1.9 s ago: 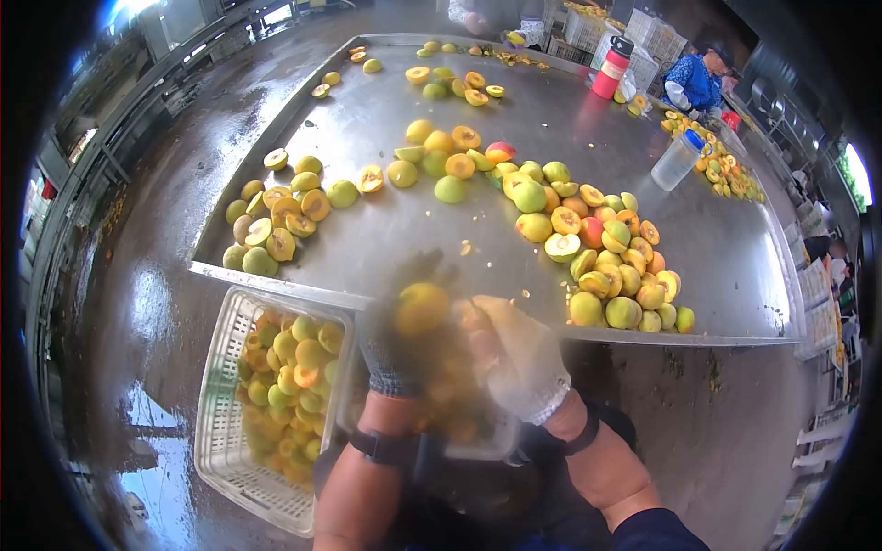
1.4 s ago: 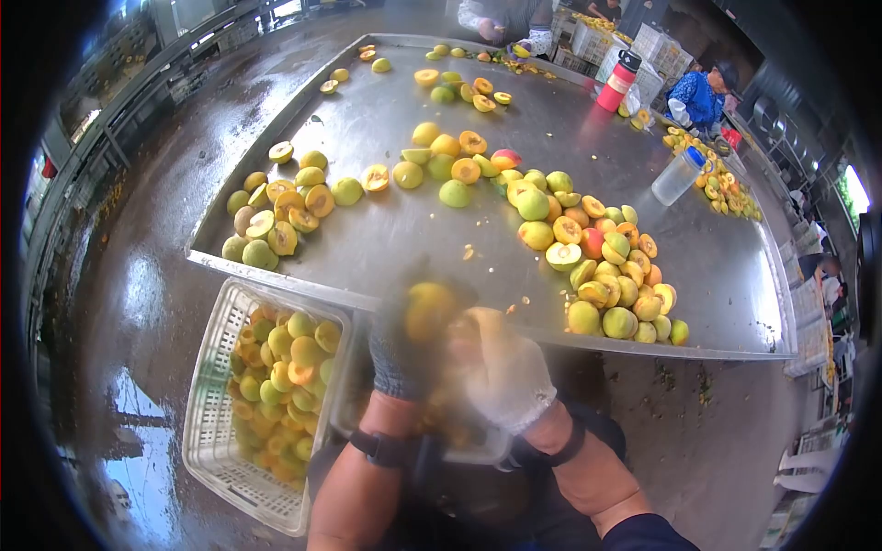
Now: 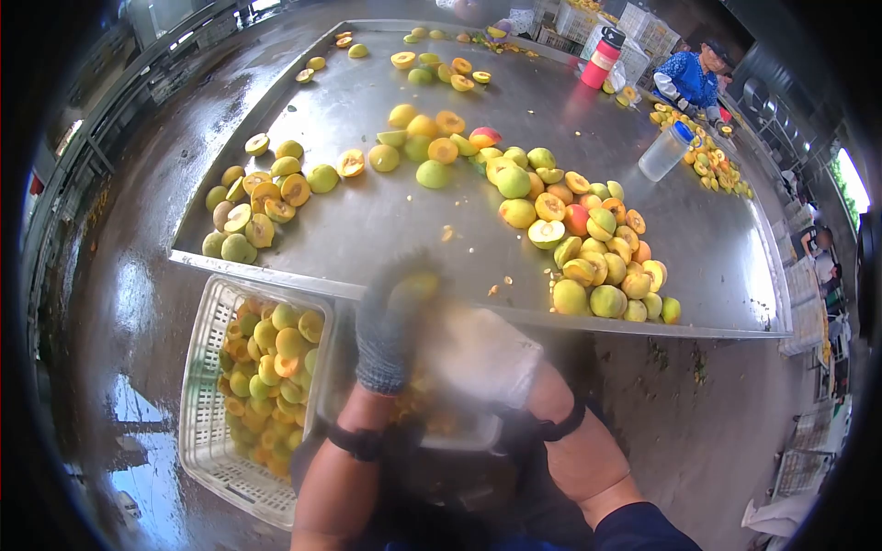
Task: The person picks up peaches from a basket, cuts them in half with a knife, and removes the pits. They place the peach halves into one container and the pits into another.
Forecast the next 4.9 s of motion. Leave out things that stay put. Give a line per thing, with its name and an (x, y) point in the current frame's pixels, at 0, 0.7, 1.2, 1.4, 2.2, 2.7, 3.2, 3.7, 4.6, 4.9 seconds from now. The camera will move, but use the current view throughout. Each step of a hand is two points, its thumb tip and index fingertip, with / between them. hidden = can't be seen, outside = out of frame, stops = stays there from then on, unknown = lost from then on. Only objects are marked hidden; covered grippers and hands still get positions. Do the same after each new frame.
small wooden-handled knife: hidden hidden hidden hidden hidden hidden hidden hidden (499, 261) (470, 273)
yellow peach half: (418, 289) (435, 293) hidden hidden hidden hidden (403, 309) hidden hidden hidden
orange-yellow peach half: (517, 212) (517, 212) (517, 212) (517, 212) (517, 212) (517, 212) (517, 212) (516, 213) (428, 287) (421, 275)
left hand: (417, 284)/(418, 256) (441, 290)/(433, 272) (427, 290)/(423, 277) (420, 303)/(418, 279) (433, 292)/(433, 296) (454, 329)/(444, 296) (412, 292)/(416, 274) (280, 282)/(267, 268) (436, 295)/(434, 264) (380, 264)/(410, 243)
right hand: (428, 336)/(430, 324) (447, 331)/(453, 310) (427, 341)/(429, 319) (423, 353)/(430, 330) (430, 347)/(442, 338) (429, 351)/(434, 330) (478, 377)/(472, 347) (524, 227)/(537, 208) (459, 274)/(466, 263) (435, 280)/(437, 270)

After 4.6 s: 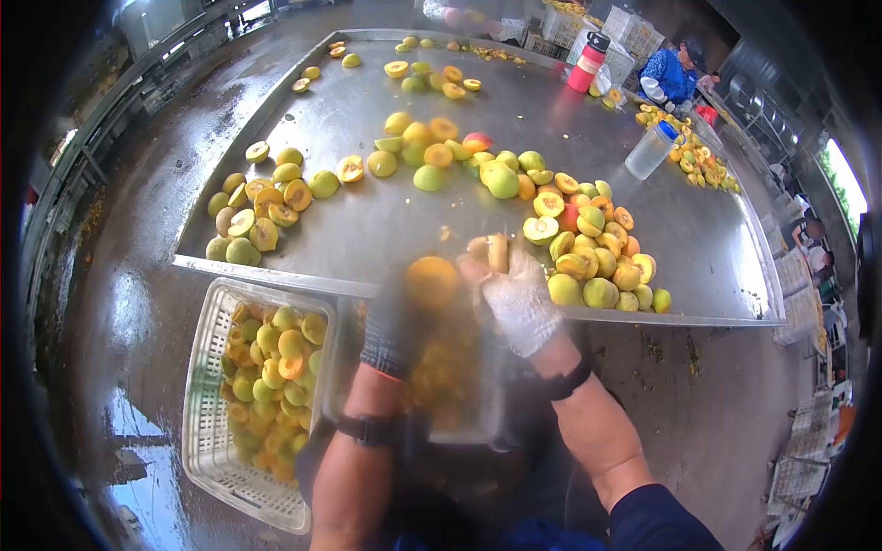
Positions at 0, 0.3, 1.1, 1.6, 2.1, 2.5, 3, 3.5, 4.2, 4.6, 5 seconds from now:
small wooden-handled knife: (498, 253) (471, 266) (469, 279) (434, 281) (439, 299) hidden hidden hidden hidden hidden hidden
orange-yellow peach half: (431, 281) (426, 270) (408, 277) (413, 275) (412, 284) (423, 292) (435, 284) (422, 300) (431, 298) stops
left hand: (440, 288)/(437, 260) (388, 259)/(414, 240) (417, 263)/(413, 242) (397, 264)/(412, 240) (398, 272)/(415, 257) (412, 277)/(428, 273) (434, 270)/(440, 262) (442, 305)/(428, 283) (446, 292)/(440, 279) (433, 287)/(440, 284) (426, 286)/(425, 276)
right hand: (461, 266)/(467, 257) (439, 273)/(440, 265) (458, 291)/(458, 275) (428, 302)/(439, 286) (416, 320)/(435, 305) (420, 332)/(436, 324) (442, 317)/(453, 329) (432, 328)/(446, 318) (443, 319)/(456, 322) (440, 327)/(443, 336) (435, 339)/(448, 329)

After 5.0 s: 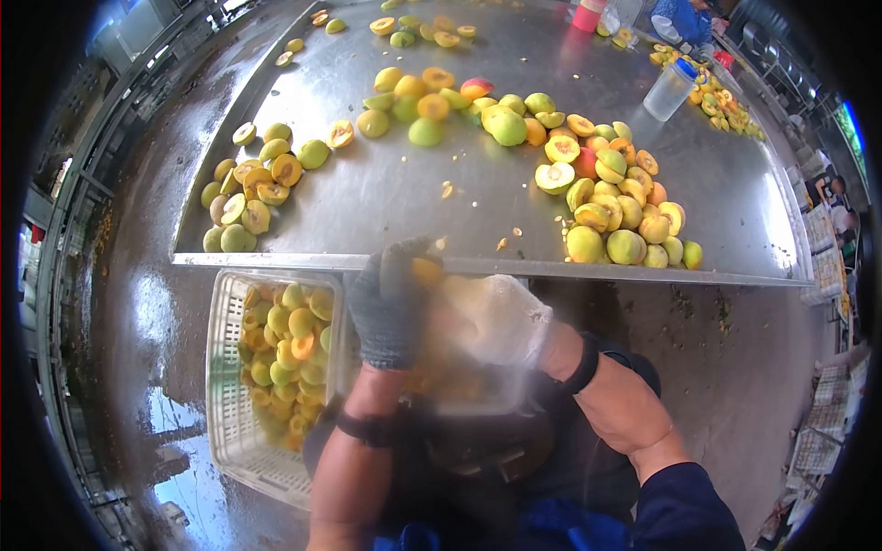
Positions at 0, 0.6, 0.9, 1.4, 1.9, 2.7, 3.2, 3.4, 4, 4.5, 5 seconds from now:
orange-yellow peach half: (426, 271) (374, 273) (296, 292) hidden hidden hidden hidden hidden hidden hidden hidden
green peach half with pale flesh: (555, 178) (555, 178) (555, 178) (543, 180) (523, 152) (402, 253) (422, 244) (416, 247) (422, 275) (411, 269) (412, 272)
left hand: (417, 255)/(417, 243) (373, 263)/(376, 231) (297, 295)/(298, 265) (249, 301)/(223, 279) (337, 261)/(341, 240) (338, 239)/(399, 207) (397, 235)/(409, 206) (392, 240)/(411, 215) (427, 270)/(427, 251) (425, 253)/(417, 228) (423, 275)/(408, 254)
right hand: (431, 316)/(447, 302) (473, 313)/(466, 303) (452, 323)/(456, 303) (538, 205)/(539, 176) (513, 168)/(518, 145) (448, 283)/(449, 247) (431, 278)/(450, 270) (419, 287)/(441, 280) (421, 319)/(435, 310) (421, 283)/(436, 315) (407, 323)/(417, 311)

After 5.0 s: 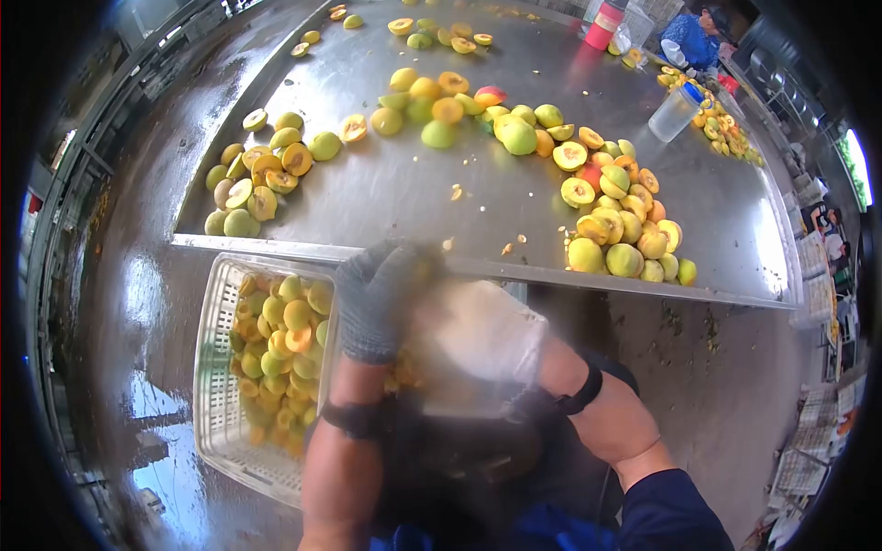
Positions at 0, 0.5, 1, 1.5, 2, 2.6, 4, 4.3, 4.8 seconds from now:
small wooden-handled knife: hidden hidden hidden hidden hidden hidden (520, 216) (470, 266) hidden
green peach half with pale flesh: (424, 268) (426, 271) (445, 270) hidden hidden (444, 280) hidden hidden hidden
golden peach half: (593, 230) (593, 230) (593, 230) (593, 230) (593, 230) (593, 230) (443, 290) (411, 267) (401, 267)
left hand: (436, 271)/(422, 250) (454, 276)/(429, 249) (461, 268)/(461, 247) (458, 263)/(445, 245) (454, 264)/(460, 272) (452, 271)/(452, 256) (461, 289)/(452, 248) (432, 258)/(416, 221) (448, 266)/(427, 228)
right hand: (418, 317)/(426, 307) (430, 323)/(440, 317) (446, 302)/(456, 309) (442, 307)/(457, 299) (446, 322)/(447, 320) (460, 321)/(468, 340) (494, 222)/(490, 212) (457, 279)/(460, 254) (445, 286)/(431, 236)

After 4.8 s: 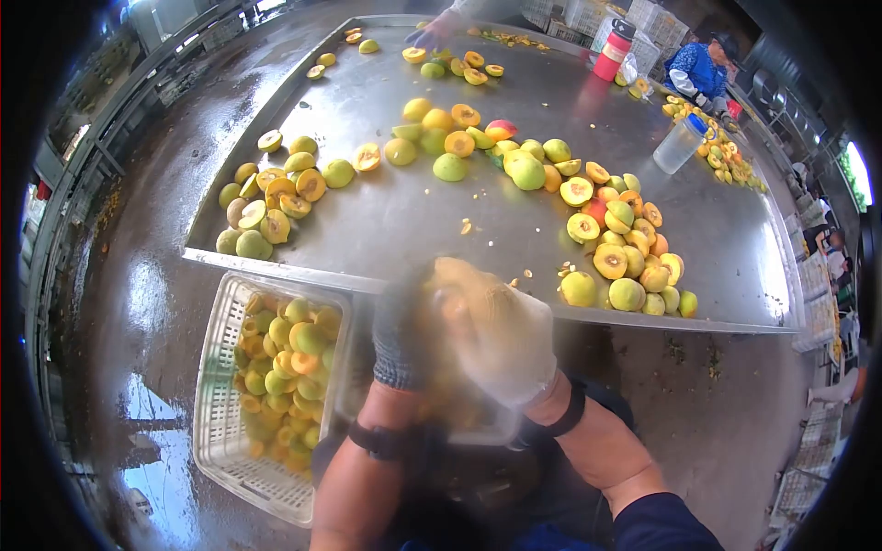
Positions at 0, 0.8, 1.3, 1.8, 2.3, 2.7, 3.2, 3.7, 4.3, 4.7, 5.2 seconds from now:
golden peach half: (410, 300) (392, 299) (415, 297) (416, 299) (410, 308) (421, 308) (428, 302) (421, 304) (429, 308) (439, 309) (442, 311)
left hand: (457, 301)/(438, 263) (373, 264)/(393, 260) (405, 277)/(422, 264) (407, 282)/(421, 266) (408, 287)/(415, 278) (430, 289)/(435, 288) (433, 282)/(439, 288) (421, 274)/(434, 279) (445, 294)/(439, 300) (450, 302)/(449, 301) (450, 297)/(454, 303)
right hand: (455, 322)/(444, 275) (428, 381)/(424, 353) (425, 329)/(436, 318) (429, 330)/(445, 322) (414, 340)/(434, 331) (425, 347)/(442, 337) (433, 345)/(443, 339) (421, 338)/(428, 336) (438, 345)/(440, 349) (431, 342)/(428, 355) (435, 331)/(436, 349)

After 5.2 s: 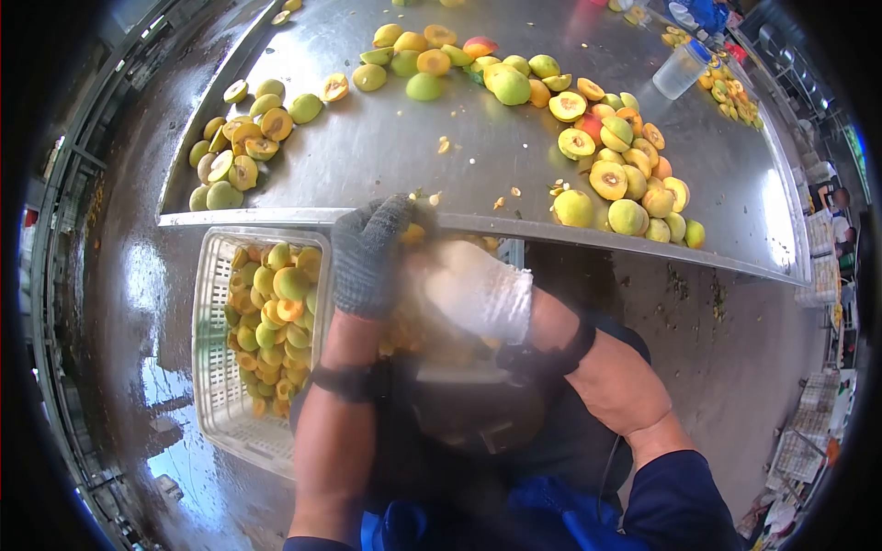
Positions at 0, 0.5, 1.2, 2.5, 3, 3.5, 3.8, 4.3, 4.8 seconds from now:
golden peach half: (412, 234) hidden hidden (433, 216) (424, 222) (417, 227) (380, 223) hidden hidden
yellow-green peach half: (573, 208) (573, 208) (573, 208) (573, 208) (573, 208) (573, 208) (573, 208) (573, 207) (533, 184)
left hand: (418, 217)/(426, 225) (428, 198)/(429, 210) (414, 194)/(432, 222) (436, 202)/(432, 194) (431, 222)/(443, 209) (429, 219)/(423, 200) (343, 183)/(392, 180) (279, 234)/(268, 217) (404, 212)/(407, 192)
right hand: (405, 258)/(411, 280) (415, 249)/(402, 260) (411, 254)/(403, 281) (432, 253)/(437, 248) (432, 252)/(439, 278) (439, 254)/(440, 278) (451, 290)/(441, 259) (577, 201)/(594, 187) (551, 193)/(541, 172)

